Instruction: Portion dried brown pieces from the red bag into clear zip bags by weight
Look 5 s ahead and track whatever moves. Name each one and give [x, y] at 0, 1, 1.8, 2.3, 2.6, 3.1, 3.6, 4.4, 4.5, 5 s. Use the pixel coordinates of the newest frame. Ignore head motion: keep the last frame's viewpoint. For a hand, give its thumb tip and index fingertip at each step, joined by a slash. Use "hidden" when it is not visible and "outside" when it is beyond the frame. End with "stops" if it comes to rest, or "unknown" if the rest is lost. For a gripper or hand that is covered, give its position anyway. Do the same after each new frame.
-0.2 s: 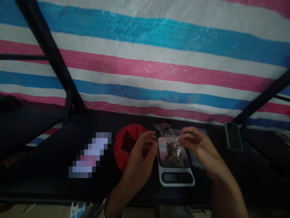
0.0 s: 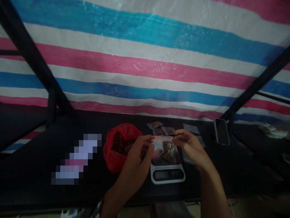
clear zip bag of brown pieces: [169, 151] [169, 149] [169, 149] [158, 139] [155, 139] [138, 147] [120, 147] [125, 145] [126, 142] [165, 148]
left hand: [152, 145]/[154, 140] [141, 141]/[147, 141] [139, 141]/[144, 141] [150, 140]/[150, 136] [152, 141]/[155, 141] [138, 147]/[136, 143] [124, 149]/[129, 144] [129, 148]/[132, 143] [130, 146]/[131, 140] [141, 142]/[142, 135]
right hand: [172, 139]/[174, 134] [179, 130]/[176, 130] [171, 137]/[169, 135] [161, 133]/[161, 128] [155, 130]/[153, 124] [137, 134]/[133, 127] [121, 136]/[115, 133] [123, 135]/[123, 128] [126, 133]/[128, 123] [168, 134]/[168, 130]

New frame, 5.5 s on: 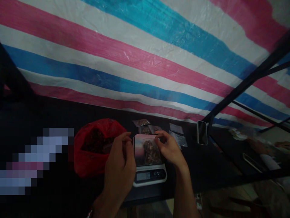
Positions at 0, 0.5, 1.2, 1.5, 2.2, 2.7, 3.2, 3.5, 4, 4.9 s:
clear zip bag of brown pieces: [151, 151] [152, 152] [152, 151] [152, 153] [140, 141] [138, 144] [138, 144] [137, 145] [136, 132] [139, 127]
left hand: [128, 142]/[131, 136] [128, 142]/[131, 137] [126, 144]/[130, 139] [127, 144]/[132, 139] [136, 137]/[140, 135] [133, 138]/[140, 136] [133, 135]/[135, 136] [133, 136]/[134, 137] [120, 133]/[118, 125] [112, 144]/[116, 142]
right hand: [155, 138]/[154, 134] [161, 135]/[157, 134] [156, 135]/[151, 136] [154, 138]/[150, 140] [144, 134]/[144, 128] [140, 134]/[143, 128] [137, 132]/[142, 126] [135, 134]/[140, 128] [140, 121]/[143, 120] [171, 141]/[171, 138]

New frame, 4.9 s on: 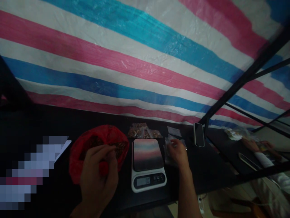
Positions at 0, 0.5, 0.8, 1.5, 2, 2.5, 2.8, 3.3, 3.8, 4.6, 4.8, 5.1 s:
clear zip bag: [171, 145] [151, 140] [122, 159] [17, 158] [71, 163] [68, 160] [61, 160] [53, 161] [44, 153] [96, 150] [92, 147] [83, 146]
red plastic bag: [97, 150] [97, 150] [97, 150] [97, 150] [94, 158] [78, 165] [67, 168] [76, 163] [48, 173] stops
small clear scoop cup: hidden hidden hidden [111, 154] [112, 152] [114, 152] [112, 152] [108, 153] [99, 151] [105, 144] [100, 141] [103, 134]
left hand: [113, 152]/[116, 149] [142, 163]/[135, 141] [130, 160]/[127, 145] [32, 147]/[13, 134] [81, 156]/[85, 147] [80, 149]/[87, 149] [76, 145]/[84, 149] [56, 142]/[70, 149] [60, 142]/[57, 138] [98, 155]/[99, 137] [97, 152]/[96, 134] [89, 146]/[88, 132]
right hand: [169, 144]/[169, 141] [155, 144]/[155, 137] [129, 158]/[123, 151] [111, 157]/[104, 152] [112, 151]/[104, 148] [119, 155]/[105, 153] [117, 156]/[106, 151] [105, 159]/[95, 154] [96, 157]/[86, 152] [108, 146]/[89, 140] [106, 140]/[86, 136] [107, 136]/[94, 129]

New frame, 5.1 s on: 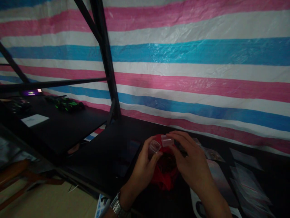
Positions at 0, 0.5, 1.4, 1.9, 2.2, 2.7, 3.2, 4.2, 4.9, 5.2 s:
clear zip bag: [155, 148] [158, 168] [138, 154] [137, 152] [138, 150] [153, 156] [149, 154] [145, 156] [150, 154] [147, 151]
red plastic bag: [164, 163] [164, 163] [161, 155] [159, 154] [160, 155] [162, 155] [162, 155] [164, 153] [162, 155] [165, 155]
small clear scoop cup: [167, 141] [170, 159] [162, 155] [158, 156] [158, 155] [160, 154] [165, 146] [178, 159] [167, 150] [177, 154]
left hand: [160, 150]/[156, 137] [162, 167]/[159, 162] [149, 158]/[143, 154] [146, 158]/[141, 150] [148, 156]/[143, 147] [161, 156]/[157, 149] [158, 152]/[153, 149] [157, 157]/[149, 152] [158, 159]/[154, 154] [154, 156]/[151, 152]
right hand: [174, 144]/[165, 136] [181, 164]/[168, 155] [167, 163]/[161, 153] [161, 163]/[156, 153] [160, 161]/[154, 152] [166, 157]/[156, 149] [171, 151]/[160, 143] [189, 166]/[173, 155] [174, 158]/[165, 147] [184, 161]/[175, 150]

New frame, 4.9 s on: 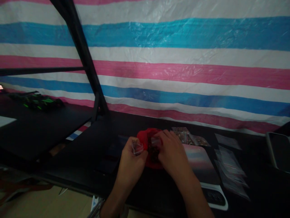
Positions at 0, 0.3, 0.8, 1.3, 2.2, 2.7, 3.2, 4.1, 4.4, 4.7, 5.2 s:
clear zip bag: [137, 148] [134, 145] [128, 144] [129, 145] [142, 150] [141, 149] [130, 147] [130, 147] [128, 146] [128, 147] [127, 150]
small clear scoop cup: [156, 142] [166, 144] [158, 148] [152, 148] [148, 144] [146, 145] [154, 145] [158, 145] [153, 142] [150, 147] [150, 154]
left hand: [145, 151]/[141, 146] [142, 149]/[138, 146] [141, 147]/[135, 141] [141, 147]/[136, 142] [149, 148]/[148, 145] [150, 147]/[148, 143] [137, 150]/[134, 147] [140, 149]/[137, 144] [138, 151]/[135, 145] [137, 149]/[135, 143] [135, 147]/[133, 142]
right hand: [163, 148]/[154, 139] [173, 150]/[165, 141] [164, 153]/[156, 144] [153, 152]/[148, 145] [154, 148]/[144, 141] [151, 145]/[138, 142] [159, 150]/[152, 143] [163, 149]/[159, 140] [160, 147]/[154, 137] [155, 154]/[147, 146] [153, 160]/[142, 154]

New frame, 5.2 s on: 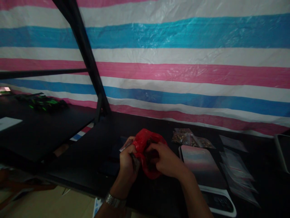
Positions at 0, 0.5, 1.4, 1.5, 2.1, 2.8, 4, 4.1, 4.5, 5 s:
clear zip bag: [130, 151] [132, 151] [137, 149] [137, 149] [141, 153] [148, 151] [153, 145] [148, 144] [145, 147] [159, 149]
small clear scoop cup: [153, 156] [155, 156] [153, 141] [155, 138] [149, 149] [151, 143] [167, 139] [158, 145] hidden hidden
left hand: [139, 149]/[136, 144] [140, 145]/[136, 140] [154, 148]/[143, 139] [152, 148]/[140, 139] [151, 153]/[145, 143] [155, 158]/[154, 135] [157, 144]/[155, 127] [150, 144]/[150, 126] [140, 139]/[144, 124] [146, 135]/[144, 129]
right hand: [156, 163]/[145, 156] [157, 161]/[147, 153] [153, 145]/[150, 137] [154, 143]/[151, 134] [157, 151]/[146, 146] [168, 151]/[144, 140] [170, 142]/[168, 135] [162, 147]/[159, 142] [158, 147]/[153, 140] [160, 156]/[153, 152]

